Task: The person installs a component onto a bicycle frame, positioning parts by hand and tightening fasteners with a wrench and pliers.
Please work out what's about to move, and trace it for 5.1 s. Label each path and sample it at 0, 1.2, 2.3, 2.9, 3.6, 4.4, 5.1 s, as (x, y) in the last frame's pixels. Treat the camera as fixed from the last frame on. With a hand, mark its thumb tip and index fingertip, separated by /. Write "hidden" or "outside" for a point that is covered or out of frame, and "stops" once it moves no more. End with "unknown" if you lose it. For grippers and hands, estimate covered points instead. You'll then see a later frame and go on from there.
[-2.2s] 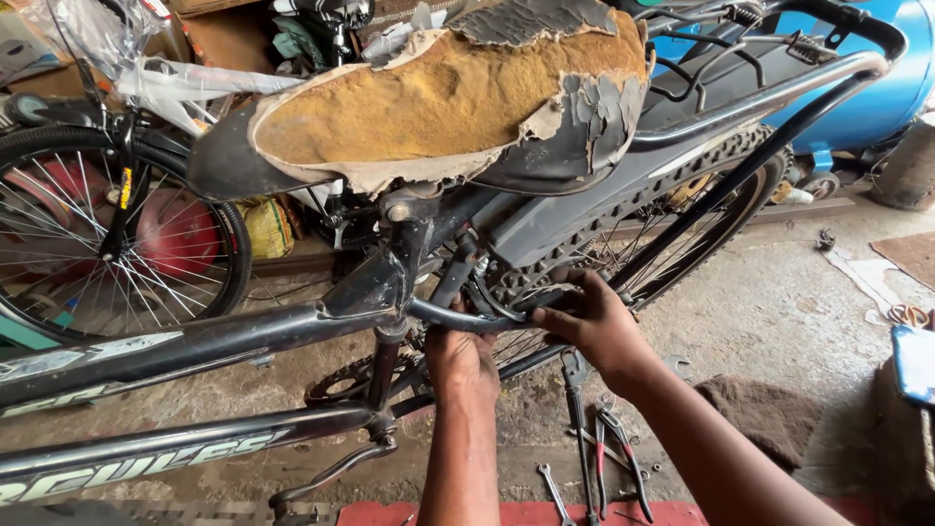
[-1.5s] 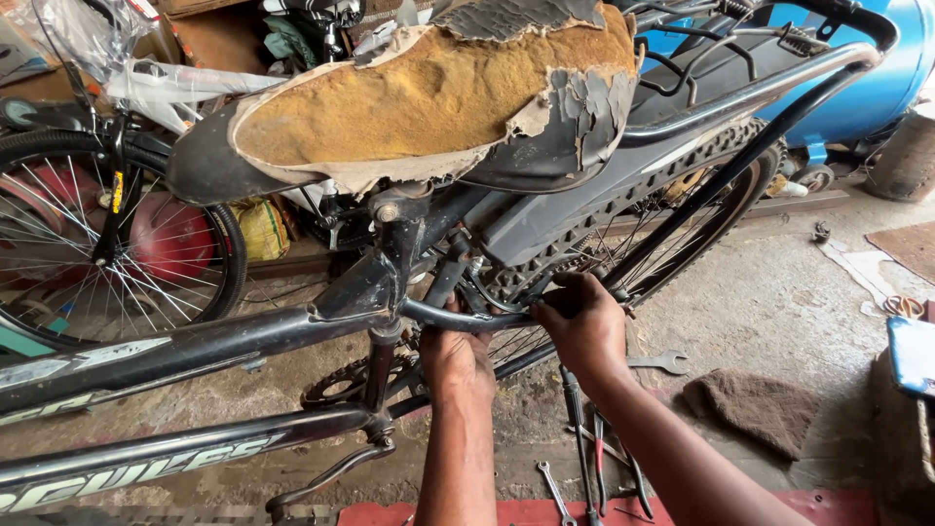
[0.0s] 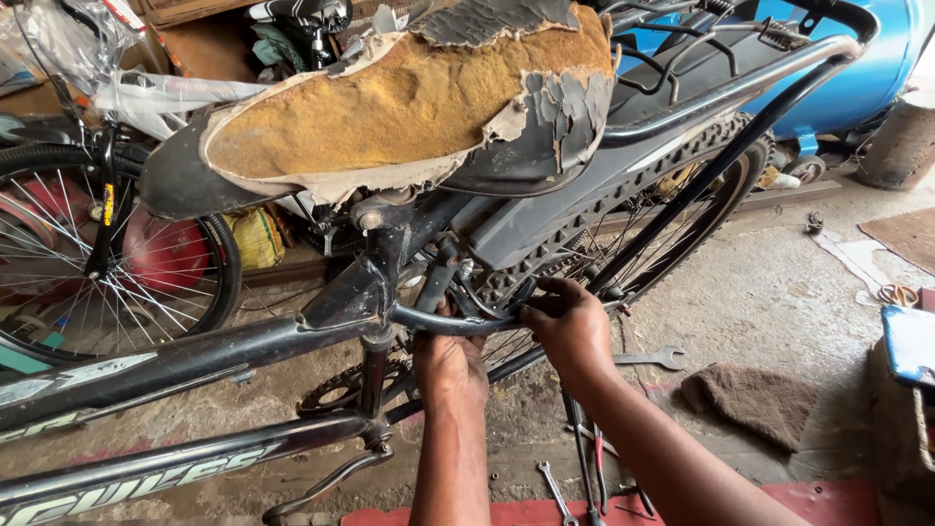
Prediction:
black bicycle brake caliper: (476, 301) (462, 284) (492, 298) (506, 295) (507, 298) (485, 295) (471, 298)
left hand: (436, 301)/(448, 303) (438, 302)/(445, 301) (482, 310)/(484, 263) (476, 303)/(496, 273) (509, 305)/(485, 304) (508, 365)/(486, 312) (492, 488)/(479, 488)
right hand: (528, 312)/(538, 282) (468, 307)/(477, 289) (546, 301)/(549, 284) (544, 290)/(550, 271) (542, 306)/(543, 286) (546, 278)/(549, 273) (482, 301)/(492, 291)

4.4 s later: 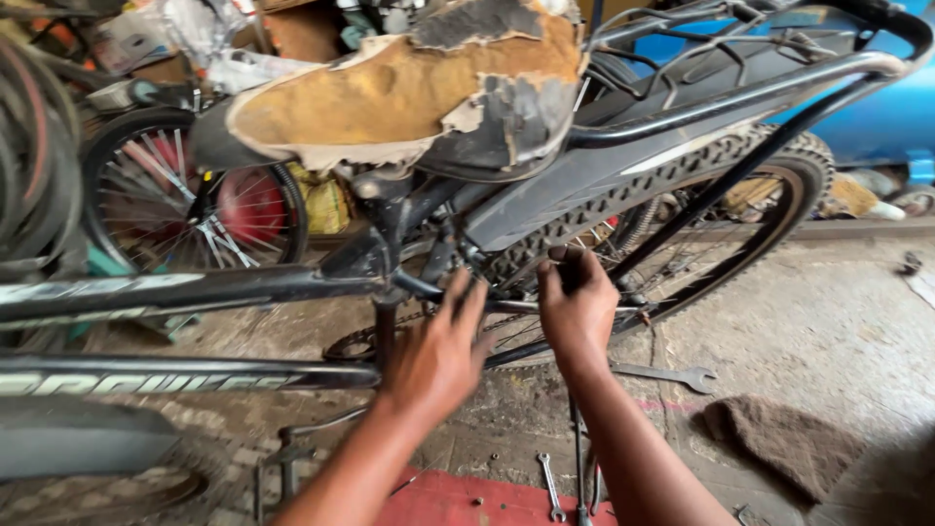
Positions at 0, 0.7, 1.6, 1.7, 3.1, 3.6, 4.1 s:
left hand: (489, 335)/(480, 286) (474, 450)/(463, 449) outside/(536, 515) (535, 517)/(530, 501) (456, 287)/(460, 284) stops
right hand: (544, 265)/(549, 262) (480, 276)/(494, 270) (471, 279)/(481, 257) (468, 277)/(479, 254) (477, 282)/(489, 268) (468, 278)/(480, 263) (459, 283)/(471, 264)

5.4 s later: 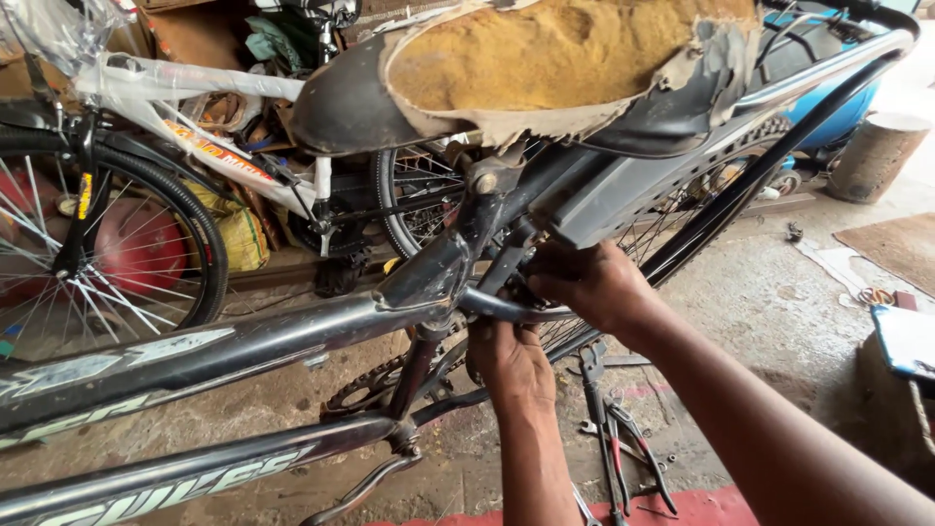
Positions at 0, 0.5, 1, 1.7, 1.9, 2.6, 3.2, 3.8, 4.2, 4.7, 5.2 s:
left hand: (499, 298)/(497, 289) (499, 300)/(500, 294) (506, 297)/(502, 290) (504, 298)/(506, 293) (501, 298)/(506, 292) (498, 297)/(502, 290) (497, 296)/(504, 292) (502, 293)/(509, 291) (497, 295)/(501, 287) (499, 316)/(510, 322) (603, 327)/(586, 329)
right hand: (534, 286)/(532, 264) (533, 285)/(532, 263) (533, 283)/(531, 267) (533, 283)/(532, 269) (532, 283)/(531, 264) (537, 283)/(539, 277) (534, 285)/(534, 265) (538, 285)/(541, 260) (540, 280)/(542, 272) (564, 273)/(562, 267) (613, 296)/(607, 285)

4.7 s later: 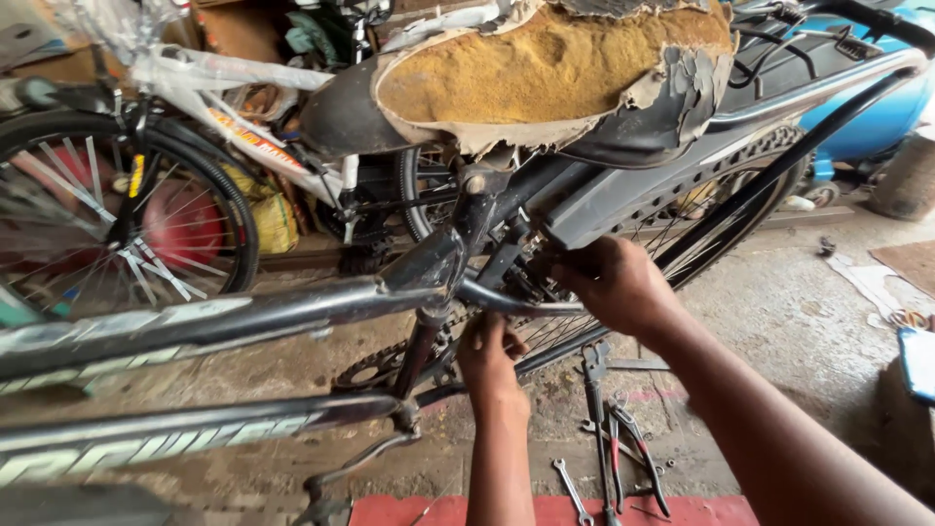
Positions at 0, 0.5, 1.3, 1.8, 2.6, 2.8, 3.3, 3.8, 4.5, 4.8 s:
left hand: (496, 311)/(506, 317) (591, 328)/(578, 329) (559, 310)/(568, 303) (572, 311)/(575, 308) (552, 303)/(564, 301) (549, 300)/(569, 290) (546, 296)/(564, 286) (547, 298)/(570, 290) (516, 313)/(511, 311) (572, 302)/(498, 296)
right hand: (558, 274)/(557, 268) (607, 299)/(605, 288) (597, 304)/(593, 292) (581, 300)/(582, 299) (578, 253)/(576, 256) (541, 256)/(538, 247) (524, 256)/(531, 240) (530, 250)/(536, 245) (526, 256)/(521, 236) (533, 254)/(522, 228)

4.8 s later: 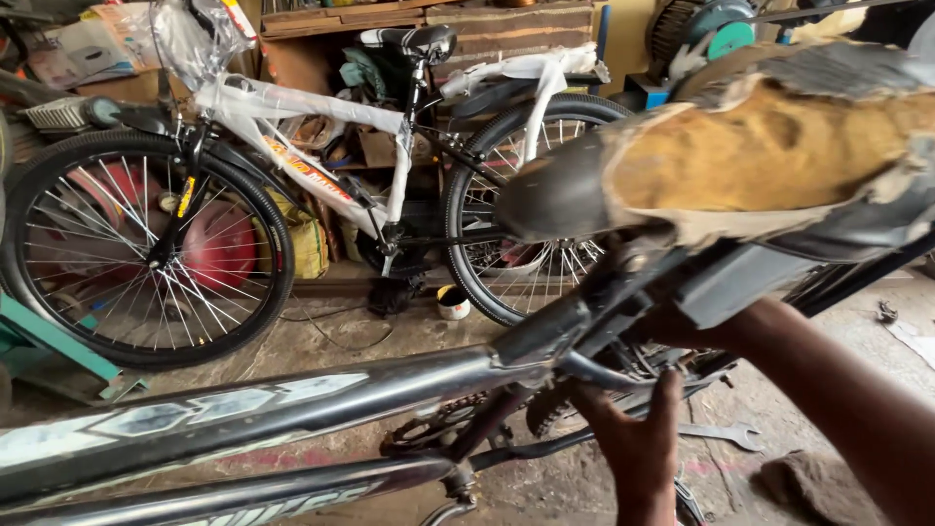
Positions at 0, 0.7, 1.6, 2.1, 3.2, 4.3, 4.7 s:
black bicycle brake caliper: (631, 355) (633, 353) (628, 374) (624, 367) stops
left hand: (669, 378)/(573, 358) (668, 379)/(603, 360) (678, 410)/(609, 342) (668, 406)/(601, 347) (681, 404)/(616, 341) (684, 393)/(629, 349) (684, 403)/(600, 367)
right hand: (621, 320)/(608, 289) (640, 349)/(601, 299) (697, 360)/(703, 335) (701, 333)/(679, 332) (677, 323)/(664, 325) (684, 323)/(672, 321) (684, 333)/(668, 332)

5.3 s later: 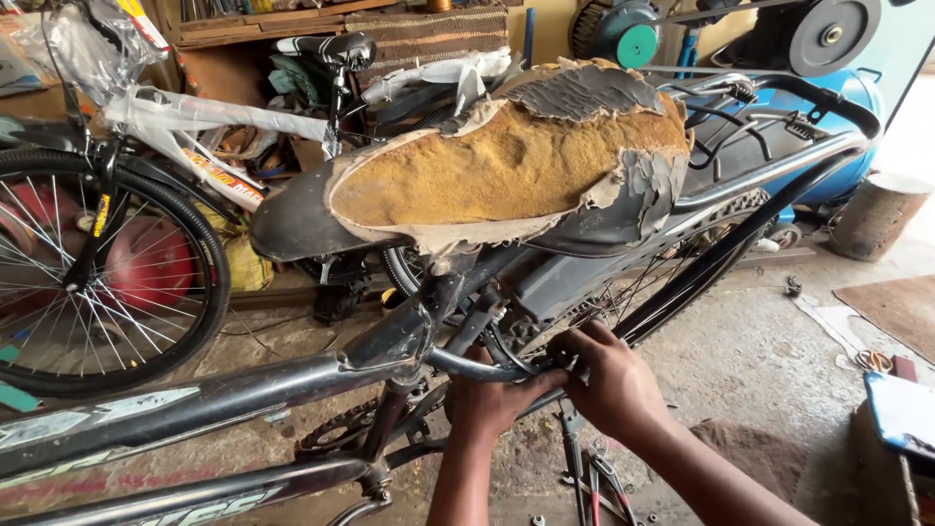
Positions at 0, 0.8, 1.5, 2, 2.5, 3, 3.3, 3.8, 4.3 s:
left hand: (558, 377)/(500, 374) (557, 362)/(496, 322) (556, 352)/(521, 348) (534, 356)/(511, 346) (537, 348)/(527, 338) (535, 345)/(524, 343) (538, 347)/(526, 329) (539, 348)/(527, 338) (538, 350)/(525, 351)
right hand: (556, 371)/(553, 353) (572, 352)/(574, 338) (560, 337)/(558, 340) (562, 339)/(560, 338) (555, 347)/(562, 346) (550, 348)/(556, 356) (555, 346)/(565, 328) (557, 347)/(570, 329) (554, 347)/(562, 328)

